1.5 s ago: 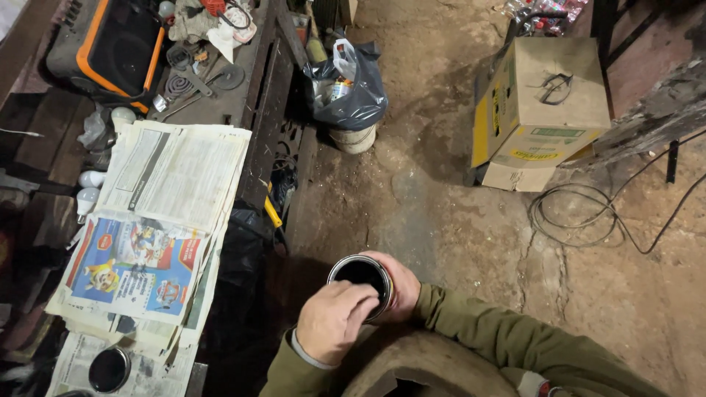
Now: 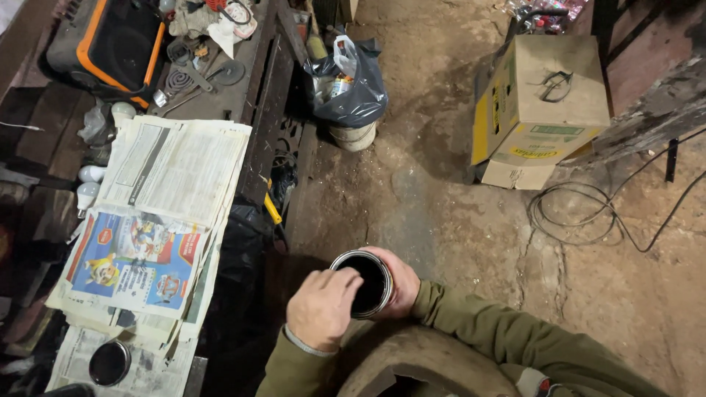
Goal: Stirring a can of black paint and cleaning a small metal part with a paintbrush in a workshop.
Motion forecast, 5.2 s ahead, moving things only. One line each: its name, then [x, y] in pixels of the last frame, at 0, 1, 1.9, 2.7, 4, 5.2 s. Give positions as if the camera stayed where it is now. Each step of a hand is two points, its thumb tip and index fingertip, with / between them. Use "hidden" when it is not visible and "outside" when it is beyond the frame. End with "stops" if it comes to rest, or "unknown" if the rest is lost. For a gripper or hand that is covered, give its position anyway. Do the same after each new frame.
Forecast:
left hand: [368, 294]/[366, 289] [368, 294]/[366, 291] [367, 295]/[365, 291] [356, 279]/[349, 274] [363, 287]/[360, 282] [370, 297]/[367, 293]

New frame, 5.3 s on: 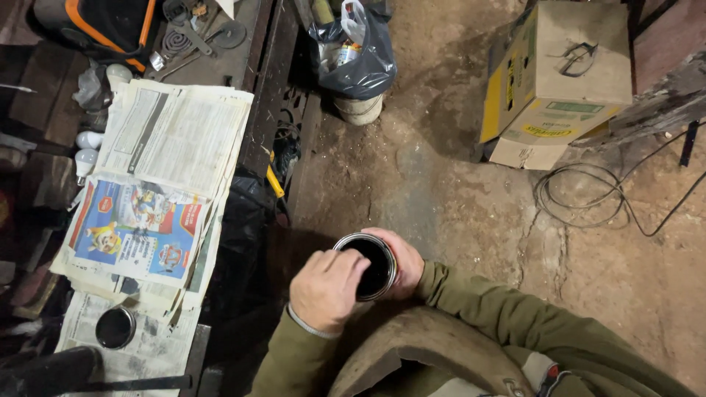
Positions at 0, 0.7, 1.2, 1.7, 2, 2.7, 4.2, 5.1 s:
open can of black paint: [364, 266] [365, 264] [364, 263] [364, 265] [365, 266] [363, 266] [263, 300] outside
left hand: [367, 269]/[364, 265] [363, 261]/[357, 259] [375, 279]/[373, 273] [365, 267]/[358, 263] [367, 267]/[359, 264] [366, 268]/[360, 266] [276, 308]/[266, 304] outside
right hand: [368, 294]/[371, 232] [367, 292]/[372, 230] [368, 291]/[371, 230] [368, 294]/[372, 230] [366, 291]/[371, 230] [365, 294]/[369, 231] [290, 311]/[278, 259] [156, 396]/[96, 373]

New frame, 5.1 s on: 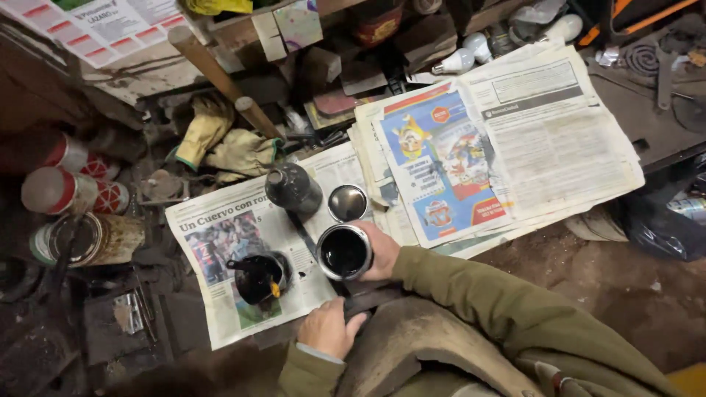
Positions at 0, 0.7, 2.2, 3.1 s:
open can of black paint: [344, 253] [386, 237] stops
left hand: [362, 317]/[340, 306] [486, 321]/[492, 301] outside outside
right hand: [353, 277]/[351, 222] [488, 339]/[501, 325] outside outside

